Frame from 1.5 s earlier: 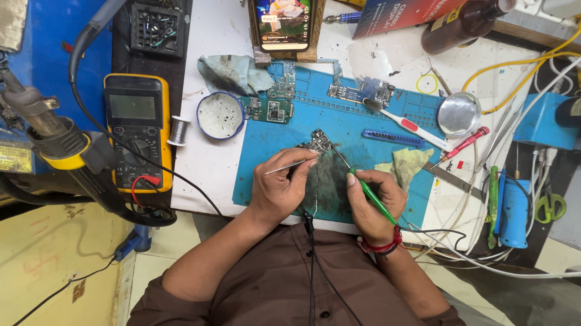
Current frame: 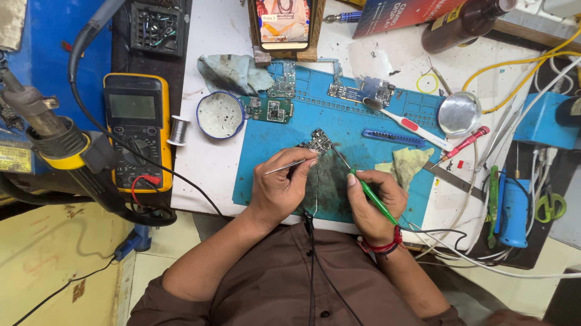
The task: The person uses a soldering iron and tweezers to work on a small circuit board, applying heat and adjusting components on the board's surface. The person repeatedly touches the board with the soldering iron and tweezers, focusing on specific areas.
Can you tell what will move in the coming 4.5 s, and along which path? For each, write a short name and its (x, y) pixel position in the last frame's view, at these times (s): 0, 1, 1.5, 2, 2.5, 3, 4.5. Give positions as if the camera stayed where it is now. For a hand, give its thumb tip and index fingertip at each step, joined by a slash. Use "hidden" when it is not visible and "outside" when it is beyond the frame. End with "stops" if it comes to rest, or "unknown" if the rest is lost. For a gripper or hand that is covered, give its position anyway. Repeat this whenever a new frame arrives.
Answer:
green-handled soldering iron: (369, 193) (368, 192) (367, 191) (369, 189) (343, 172) (342, 177) (368, 192)
metal tweezers: (290, 165) (291, 165) (291, 165) (292, 164) (271, 161) (263, 154) (281, 154)
small black circuit board: (317, 143) (317, 143) (317, 143) (317, 143) (316, 157) (309, 155) (311, 147)
left hand: (313, 161)/(313, 153) (313, 161)/(313, 152) (312, 161)/(313, 152) (311, 161)/(312, 153) (299, 156)/(298, 147) (293, 153)/(290, 143) (304, 151)/(302, 147)
right hand: (353, 176)/(360, 173) (351, 176)/(357, 172) (350, 175)/(357, 171) (351, 175)/(359, 169) (338, 172)/(333, 140) (320, 168)/(331, 147) (353, 178)/(357, 175)

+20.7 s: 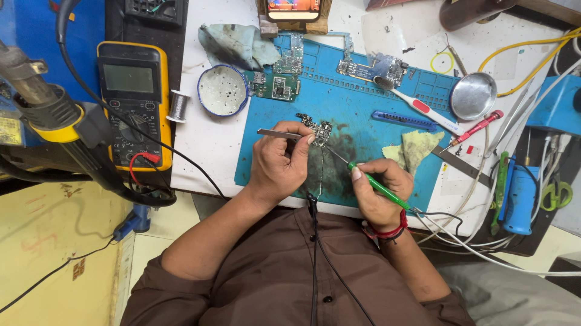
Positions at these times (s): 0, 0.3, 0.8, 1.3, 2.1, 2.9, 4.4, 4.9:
green-handled soldering iron: (374, 183) (373, 185) (384, 183) (351, 153) (377, 177) (371, 176) stops
metal tweezers: (285, 135) (285, 135) (276, 135) (263, 142) (276, 137) (284, 138) stops
left hand: (311, 135)/(307, 134) (312, 136)/(307, 134) (308, 133)/(305, 129) (296, 138)/(290, 130) (306, 135)/(302, 128) (308, 134)/(306, 131) stops
right hand: (358, 170)/(362, 168) (357, 171)/(360, 169) (367, 161)/(366, 148) (336, 148)/(334, 128) (368, 166)/(364, 151) (355, 161)/(362, 160) stops

